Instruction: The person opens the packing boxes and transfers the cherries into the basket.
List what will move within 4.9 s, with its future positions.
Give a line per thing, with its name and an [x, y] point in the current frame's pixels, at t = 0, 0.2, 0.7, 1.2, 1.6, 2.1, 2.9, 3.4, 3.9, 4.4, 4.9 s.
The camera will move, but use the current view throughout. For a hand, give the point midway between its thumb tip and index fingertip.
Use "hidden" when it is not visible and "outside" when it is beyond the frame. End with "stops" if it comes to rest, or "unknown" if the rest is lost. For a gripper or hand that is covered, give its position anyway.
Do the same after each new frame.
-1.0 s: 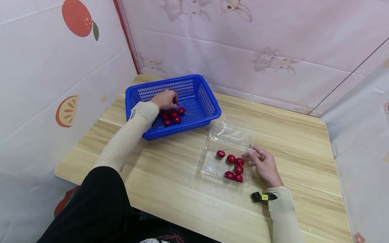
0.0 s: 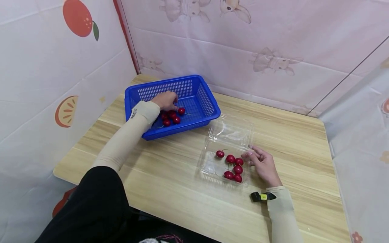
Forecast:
red cherry: [220, 154] [220, 154] [220, 154] [220, 154] [222, 152] [223, 154] [224, 159] [222, 159] [221, 153] [219, 142] [214, 125]
left hand: [175, 106] [178, 101] [206, 111] [223, 146] [221, 151] [219, 155] [221, 160] [219, 161] [219, 157] [219, 147] [216, 130]

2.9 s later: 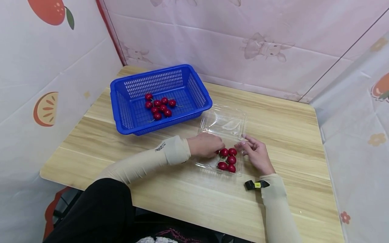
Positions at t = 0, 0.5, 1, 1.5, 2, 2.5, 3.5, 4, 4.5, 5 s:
red cherry: [218, 151] [215, 151] [214, 146] [211, 135] [205, 118] [194, 99] [164, 86] [161, 89] [159, 92] [160, 94]
left hand: [213, 153] [212, 154] [211, 151] [212, 140] [207, 123] [197, 104] [166, 90] [161, 95] [158, 98] [158, 99]

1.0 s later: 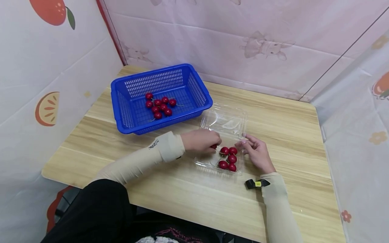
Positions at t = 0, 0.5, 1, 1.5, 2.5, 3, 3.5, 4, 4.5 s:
red cherry: [214, 145] [211, 134] [205, 117] [194, 98] [165, 85] [161, 89] [159, 92] [160, 93] [159, 99]
left hand: [212, 150] [212, 140] [208, 122] [197, 103] [167, 89] [161, 94] [158, 97] [159, 98] [159, 90]

